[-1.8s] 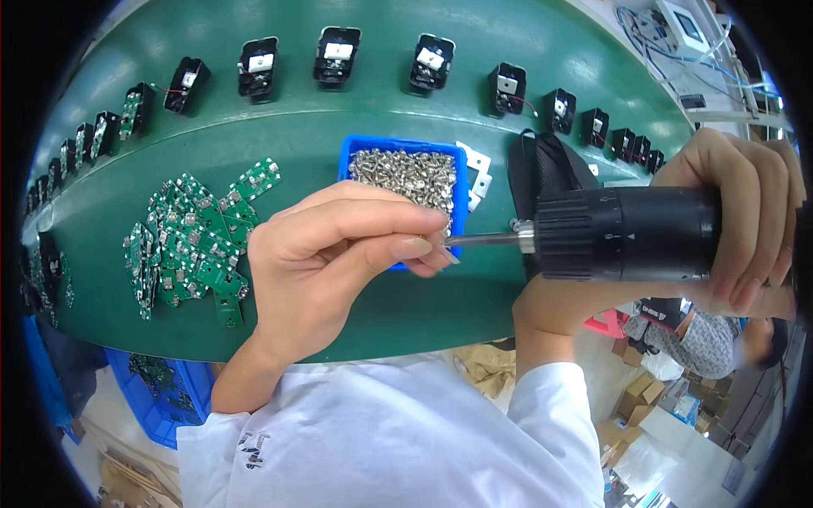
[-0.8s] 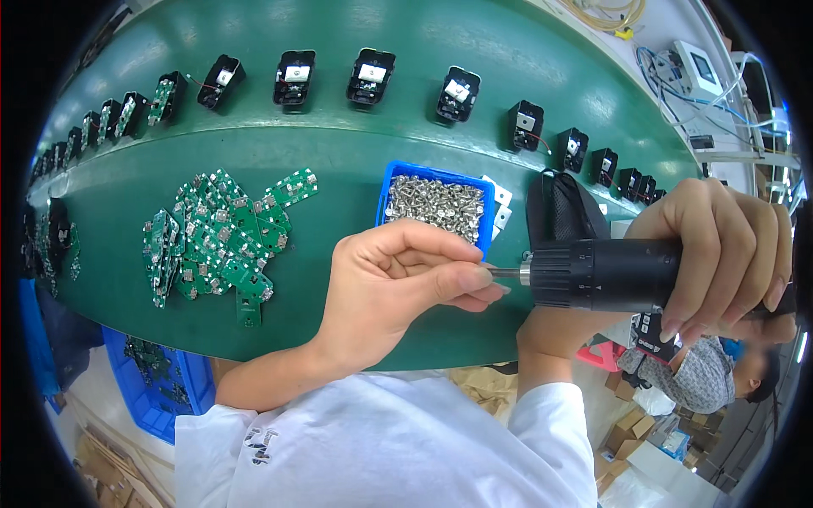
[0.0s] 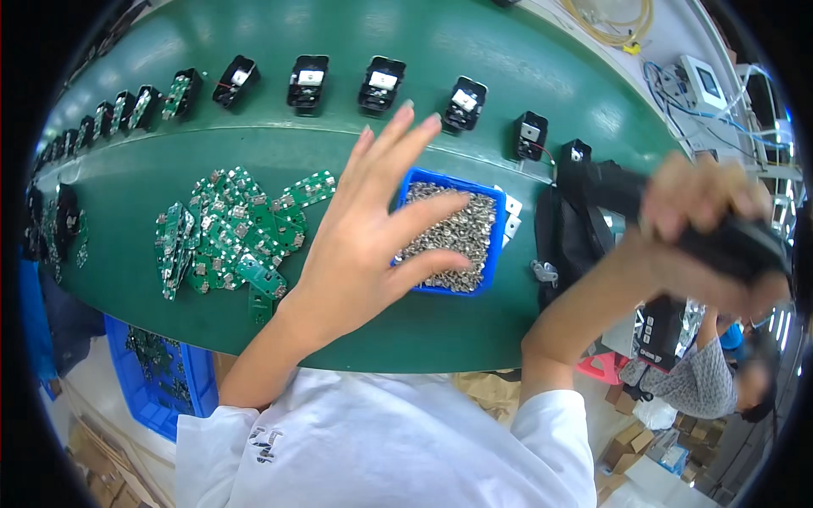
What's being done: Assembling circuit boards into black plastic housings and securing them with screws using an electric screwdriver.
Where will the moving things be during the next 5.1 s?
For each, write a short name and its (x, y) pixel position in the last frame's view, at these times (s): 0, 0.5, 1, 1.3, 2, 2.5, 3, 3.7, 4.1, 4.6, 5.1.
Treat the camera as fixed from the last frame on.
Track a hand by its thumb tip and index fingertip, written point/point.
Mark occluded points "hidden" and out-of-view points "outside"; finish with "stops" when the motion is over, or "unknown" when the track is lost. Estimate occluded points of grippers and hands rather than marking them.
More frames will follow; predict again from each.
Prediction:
black electric screwdriver: (667, 216) (625, 126) (641, 146) (644, 240) (655, 261) (670, 205) (626, 119) (619, 120) (597, 119) (597, 115) (662, 348)
left hand: (459, 267)/(463, 189) (442, 250)/(433, 245) (452, 243)/(450, 219) (457, 248)/(469, 208) (458, 274)/(472, 247) (456, 262)/(458, 215) (441, 249)/(429, 243) (446, 258)/(449, 245) (446, 264)/(447, 249) (454, 265)/(457, 248) (453, 304)/(446, 276)
right hand: (770, 302)/(740, 204) (669, 111)/(631, 96) (734, 177)/(681, 114) (775, 317)/(761, 234) (779, 329)/(767, 255) (770, 304)/(740, 191) (689, 114)/(635, 83) (689, 127)/(628, 83) (664, 132)/(609, 88) (667, 98)/(610, 69) unknown

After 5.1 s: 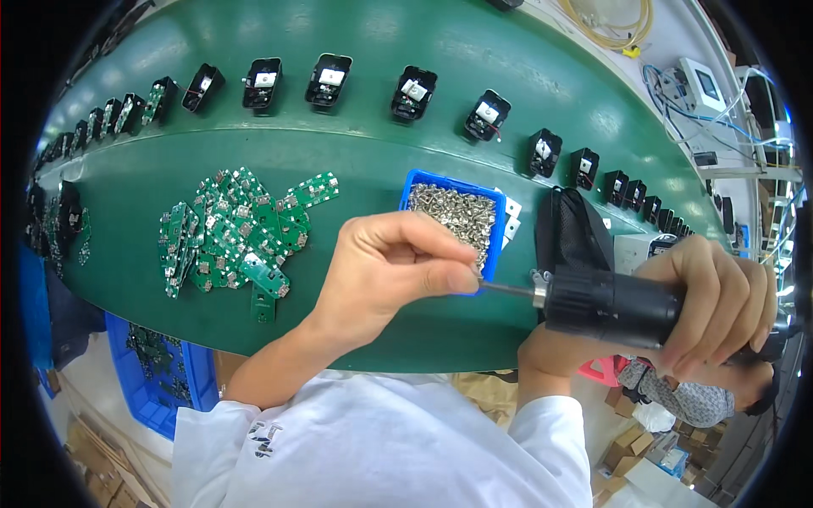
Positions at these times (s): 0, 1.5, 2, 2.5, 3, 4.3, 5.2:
black electric screwdriver: (648, 312) (624, 303) (608, 310) (640, 172) (611, 142) (642, 332) (659, 176)
left hand: (464, 288)/(458, 261) (473, 330)/(468, 307) (460, 321)/(459, 303) (441, 267)/(446, 249) (443, 259)/(446, 253) (478, 346)/(485, 327) (445, 247)/(449, 232)
right hand: (753, 385)/(754, 339) (752, 359)/(735, 313) (752, 357)/(731, 334) (722, 202)/(666, 136) (663, 134)/(618, 113) (751, 381)/(739, 349) (721, 190)/(681, 152)

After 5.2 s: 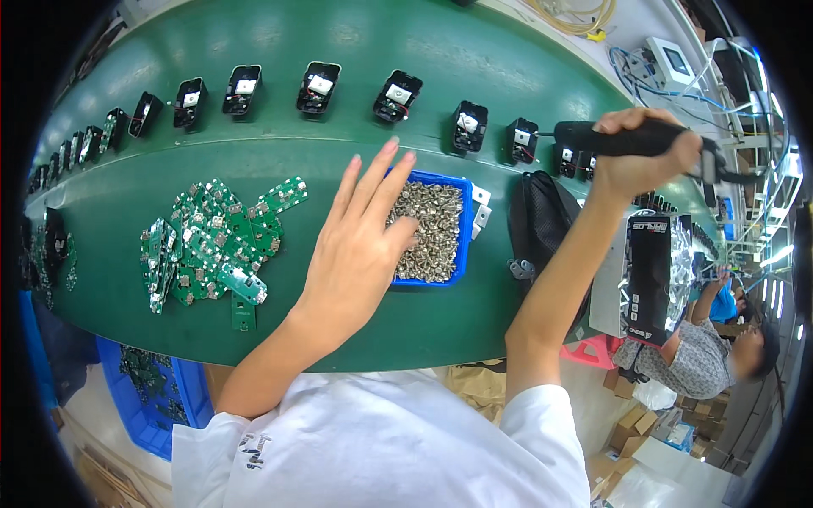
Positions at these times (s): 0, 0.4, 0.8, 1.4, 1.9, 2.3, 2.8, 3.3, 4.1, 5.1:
black electric screwdriver: (629, 140) (609, 127) (581, 126) (637, 169) (594, 228) (576, 228) (555, 225) (603, 230) (605, 216) (600, 213)
green circuit board: hidden hidden hidden hidden hidden hidden hidden (186, 214) (105, 117) (106, 128)
left hand: (414, 237)/(416, 220) (410, 235)/(406, 232) (413, 240)/(407, 235) (420, 238)/(422, 227) (429, 271)/(432, 252) (434, 280)/(435, 261) (410, 282)/(390, 234) (181, 202)/(179, 194) (109, 97)/(115, 89) (159, 229)/(155, 211)
right hand: (697, 145)/(649, 112) (654, 112)/(617, 104) (616, 112)/(588, 110) (739, 191)/(693, 153) (737, 274)/(684, 211) (734, 245)/(683, 205) (716, 241)/(664, 182) (734, 255)/(695, 202) (718, 251)/(683, 199) (712, 258)/(673, 191)

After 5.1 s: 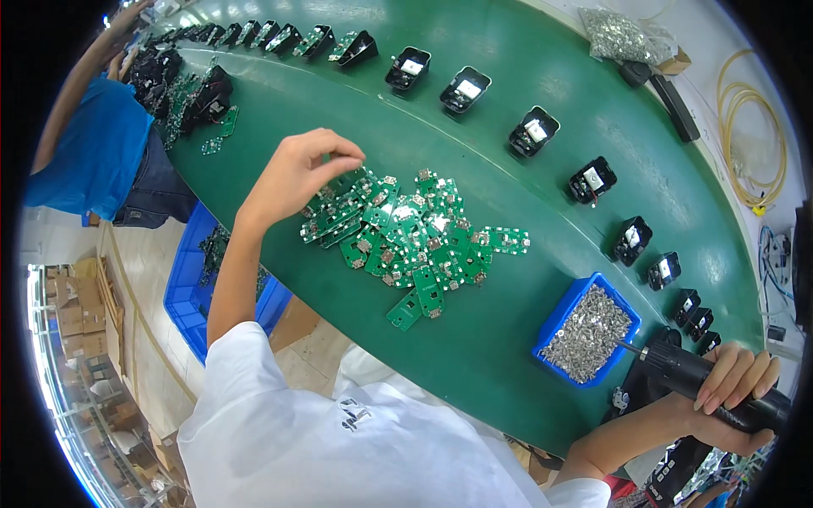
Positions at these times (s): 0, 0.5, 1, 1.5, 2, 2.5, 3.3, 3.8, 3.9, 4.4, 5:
black electric screwdriver: (711, 384) (710, 393) (713, 389) (713, 396) (715, 406) (711, 405) stops
green circuit board: (348, 182) (353, 157) (349, 157) (387, 89) (411, 64) (438, 75) stops
green circuit board: hidden hidden hidden hidden hidden (366, 206) (505, 167) (515, 125) (543, 140) stops
green circuit board: hidden hidden hidden hidden hidden hidden hidden hidden hidden (456, 243) (514, 210)
left hand: (356, 171)/(360, 152) (356, 139)/(370, 126) (360, 153)/(372, 147) (380, 72)/(384, 68) (402, 32)/(403, 28) (366, 193)/(361, 184) (438, 91)/(438, 86) (467, 59)/(469, 54) (464, 64)/(466, 57) (433, 223)/(426, 206) (470, 167)/(477, 153)

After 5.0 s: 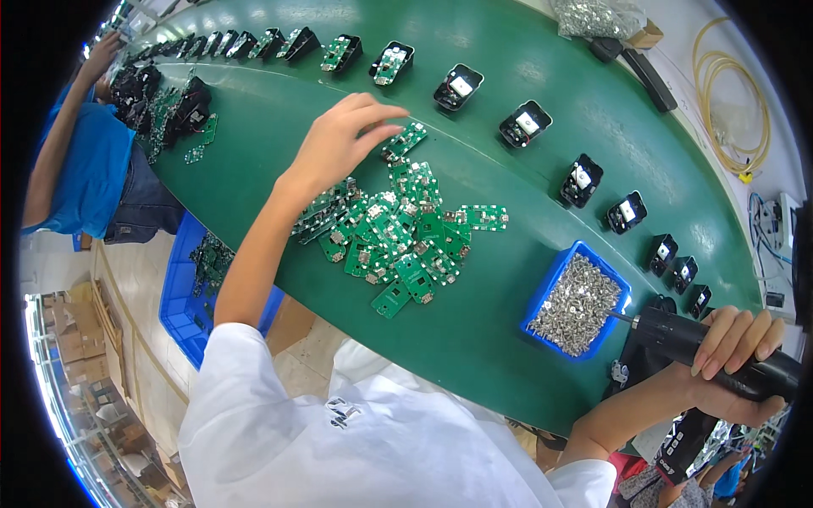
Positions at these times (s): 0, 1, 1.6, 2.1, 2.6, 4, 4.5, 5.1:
black electric screwdriver: (709, 351) (705, 350) (703, 346) (700, 344) (701, 339) (694, 345) (697, 344) (693, 336)
green circuit board: (404, 141) (442, 69) (401, 58) stops
green circuit board: hidden hidden hidden (414, 112) (422, 109) (484, 101) (476, 98) (471, 81)
left hand: (391, 131)/(398, 118) (449, 48)/(451, 47) (415, 108)/(414, 100) (383, 128)/(382, 131) (397, 104)/(387, 105) (479, 72)/(482, 67) (473, 77)/(475, 71) (403, 130)/(400, 126)
right hand: (759, 425)/(762, 354) (746, 432)/(758, 357) (741, 432)/(755, 354) unknown

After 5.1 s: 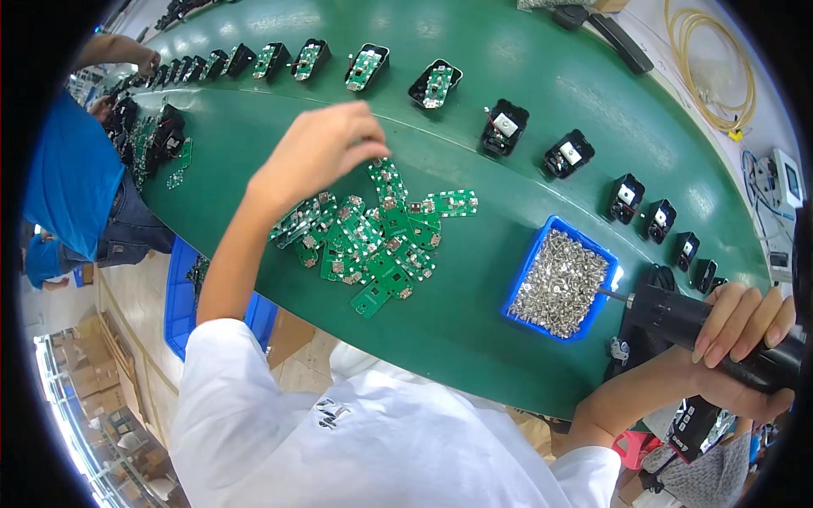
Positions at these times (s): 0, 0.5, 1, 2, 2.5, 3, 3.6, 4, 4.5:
black electric screwdriver: (706, 328) (710, 336) (706, 338) (714, 350) (739, 267) (694, 175) (684, 175) (721, 311) (712, 361)
green circuit board: (386, 179) (433, 134) (479, 118) (541, 155) (537, 144) stops
left hand: (377, 142)/(374, 139) (424, 108)/(431, 99) (482, 93)/(490, 88) (545, 133)/(551, 129) (541, 265)/(548, 262) (535, 301)/(539, 297) (541, 297)/(546, 290) (555, 313)/(579, 299) (558, 354)/(587, 326)

